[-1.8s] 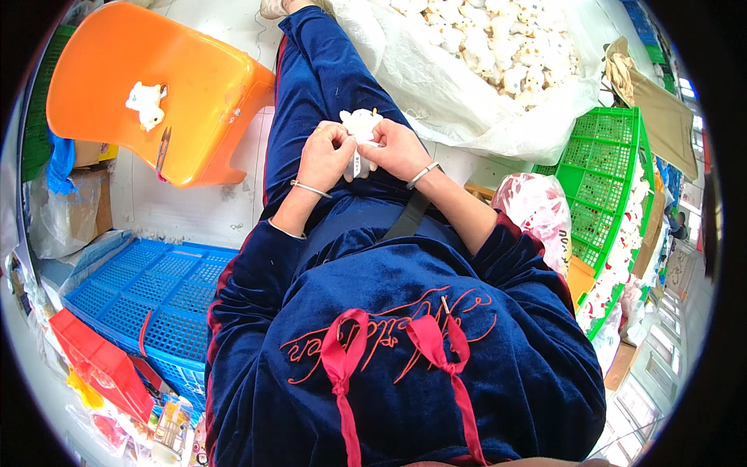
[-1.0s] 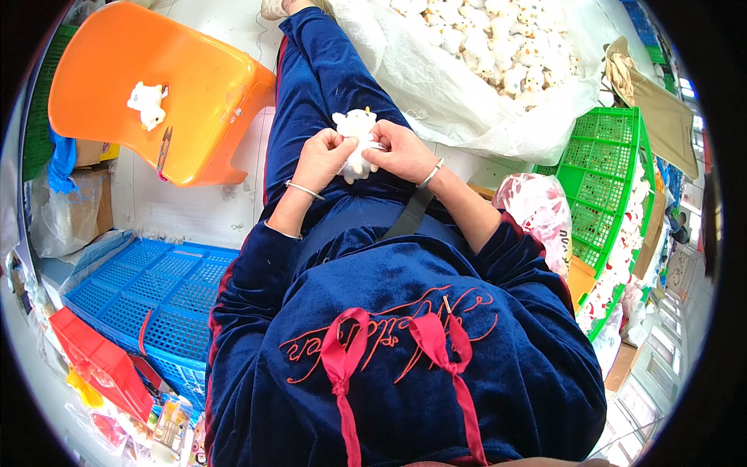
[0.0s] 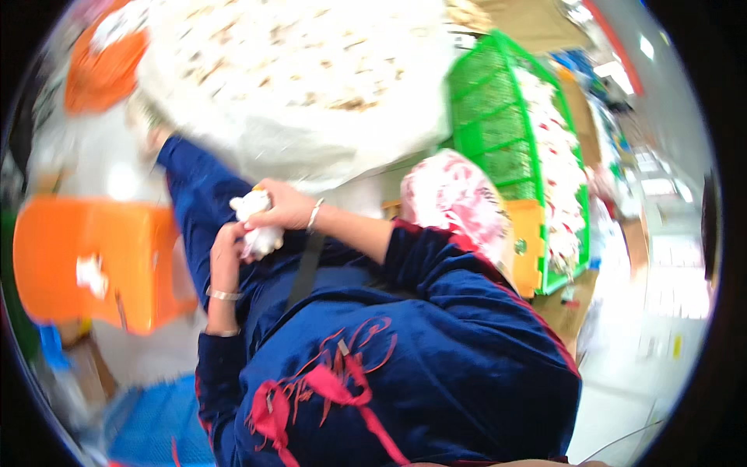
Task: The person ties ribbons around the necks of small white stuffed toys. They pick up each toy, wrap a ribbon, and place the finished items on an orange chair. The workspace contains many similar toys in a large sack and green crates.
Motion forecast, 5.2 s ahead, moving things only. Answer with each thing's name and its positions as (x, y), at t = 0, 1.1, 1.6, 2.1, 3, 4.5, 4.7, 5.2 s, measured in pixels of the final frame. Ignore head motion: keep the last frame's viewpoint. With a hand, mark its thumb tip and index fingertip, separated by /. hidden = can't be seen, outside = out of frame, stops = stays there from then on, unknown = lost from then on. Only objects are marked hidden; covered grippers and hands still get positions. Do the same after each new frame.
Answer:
white plush goat toy: (91, 276) (91, 276) (91, 276) (95, 264) (216, 195) (276, 165) stops
orange plastic chair: (103, 262) (103, 262) (103, 262) (103, 262) (103, 262) (92, 264) (102, 271) (105, 245)
left hand: (229, 228)/(244, 227) (516, 417)/(534, 406) (147, 268)/(144, 255) (112, 267)/(96, 270) (222, 190)/(208, 179) (115, 287)/(102, 289) (100, 321)/(106, 324) (106, 287)/(108, 287)
right hand: (249, 225)/(255, 197) (445, 141)/(441, 142) (470, 165)/(473, 165) (441, 209)/(442, 209) (443, 222)/(445, 226) (448, 222)/(451, 227) (452, 225)/(454, 231) (453, 216)/(454, 221)

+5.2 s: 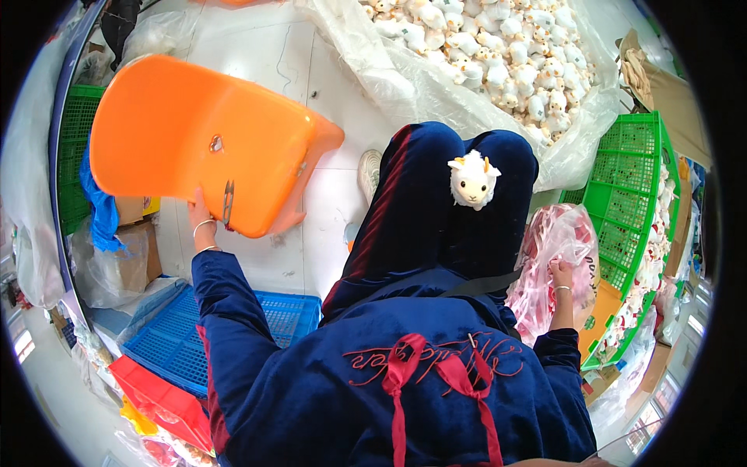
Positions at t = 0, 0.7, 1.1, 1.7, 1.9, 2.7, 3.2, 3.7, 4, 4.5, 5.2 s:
white plush goat toy: (473, 181) (473, 181) (473, 181) (473, 181) (473, 181) (473, 181) (470, 163) (470, 176) (470, 181) (473, 176) (456, 158)
orange plastic chair: (210, 144) (260, 93) (266, 88) stops
thread snips with pink cord: (228, 203) (228, 203) (293, 129) (302, 135) stops
red cape with white ribbon: hidden hidden hidden (590, 290) (587, 273) (500, 242) (440, 134) (489, 123) (486, 153) (504, 153) (488, 160)
left hand: (198, 186)/(197, 185) (240, 138)/(224, 141) (288, 137)/(282, 128) (476, 153)/(490, 146) (560, 255)/(585, 233) (506, 244)/(503, 243) (423, 123)/(425, 123) (464, 149)/(472, 142) (457, 192)/(471, 173) (472, 197)/(481, 160) (456, 165)/(438, 159)
right hand: (552, 262)/(550, 266) (555, 264)/(552, 270) (560, 263)/(556, 263) (644, 280)/(621, 277) (654, 281)/(622, 282) (519, 235)/(517, 219) (486, 165)/(493, 151) (467, 199)/(483, 173) (473, 204)/(488, 189) (513, 151)/(501, 151) (483, 160)/(486, 160)

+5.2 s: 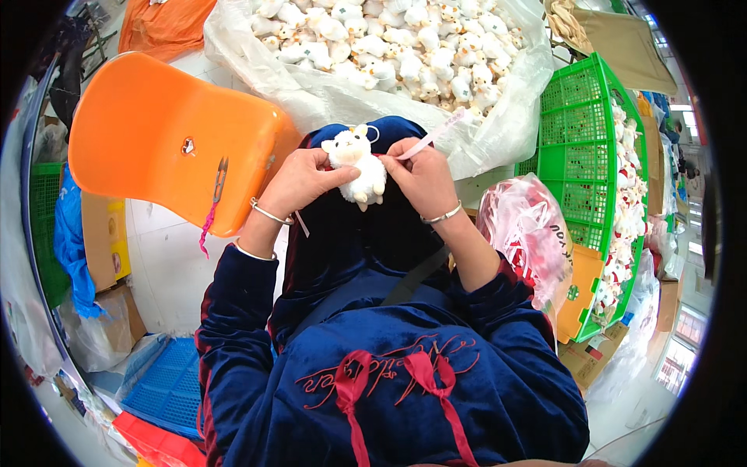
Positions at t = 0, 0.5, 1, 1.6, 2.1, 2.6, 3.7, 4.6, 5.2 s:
white plush goat toy: (357, 167) (361, 169) (364, 167) (365, 168) (367, 167) (368, 167) stops
red cape with white ribbon: (391, 159) (379, 156) (359, 153) (351, 151) (351, 151) (354, 154) (362, 154) (360, 161) (354, 156)
left hand: (355, 174)/(342, 173) (361, 179)/(342, 175) (359, 161)/(348, 160) (368, 157)/(368, 153) (367, 157)/(366, 149) (365, 157)/(365, 150) (363, 158)/(354, 151) (365, 161)/(362, 154) (359, 158)/(352, 156)
right hand: (383, 160)/(389, 160) (375, 167)/(378, 161) (369, 160)/(372, 155) (364, 153)/(361, 148) (372, 146)/(370, 140) (371, 136)/(370, 134) (371, 152)/(372, 150) (370, 154)/(373, 150) (370, 153)/(378, 148)

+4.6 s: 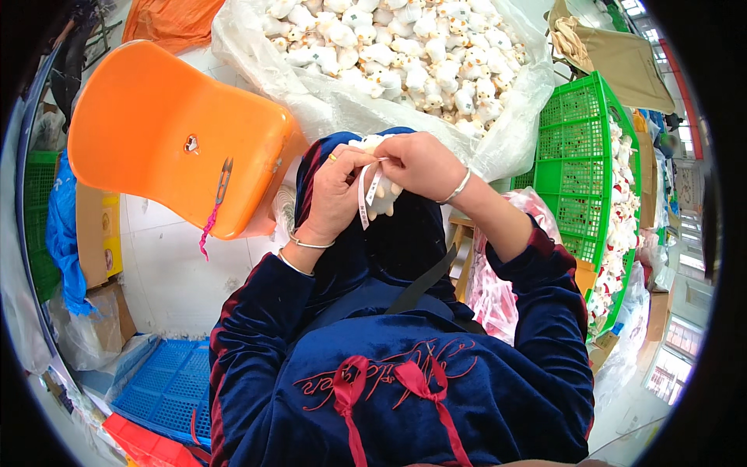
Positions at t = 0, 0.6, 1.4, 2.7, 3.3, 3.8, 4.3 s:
red cape with white ribbon: (372, 169) (367, 165) (377, 166) (375, 165) (389, 165) (387, 164) (392, 169)
right hand: (382, 164)/(385, 160) (383, 162)/(391, 158) (404, 171)/(395, 169) (390, 165)/(397, 162) (404, 132)/(410, 153) (404, 148)/(407, 168) (407, 165)/(412, 178)

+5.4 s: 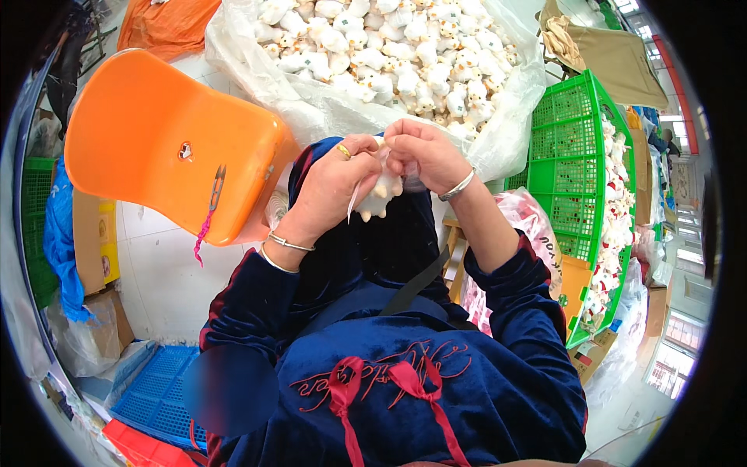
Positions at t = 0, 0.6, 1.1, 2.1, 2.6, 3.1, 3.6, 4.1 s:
red cape with white ribbon: (377, 161) (374, 154) (369, 152) (364, 159) (364, 165) (357, 186) (366, 170) (366, 172)
left hand: (375, 175)/(375, 169) (366, 174)/(368, 164) (366, 172)/(367, 164) (366, 168)/(364, 160) (358, 175)/(357, 172) (361, 180)/(365, 168) (364, 172)/(367, 173) (371, 167)/(372, 167)
right hand: (391, 140)/(386, 140) (394, 140)/(388, 157) (390, 142)/(372, 148) (374, 161)/(375, 157) (383, 133)/(385, 149) (367, 173)/(372, 166) (374, 171)/(378, 167) (378, 163)/(379, 169)

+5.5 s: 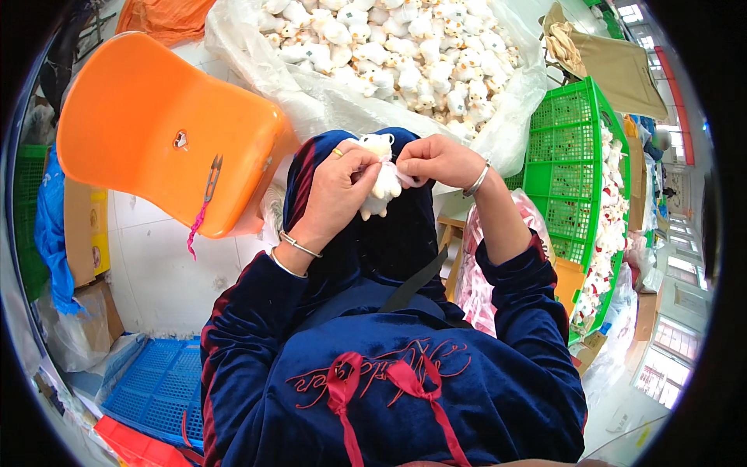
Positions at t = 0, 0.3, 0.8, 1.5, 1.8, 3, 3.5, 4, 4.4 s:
right hand: (400, 166)/(403, 177) (393, 183)/(396, 180) (400, 186)/(402, 184) (393, 166)/(394, 162) (394, 170)/(394, 167) (393, 164)/(388, 163) (385, 151)/(388, 152) (387, 167)/(386, 163) (387, 169)/(389, 166)

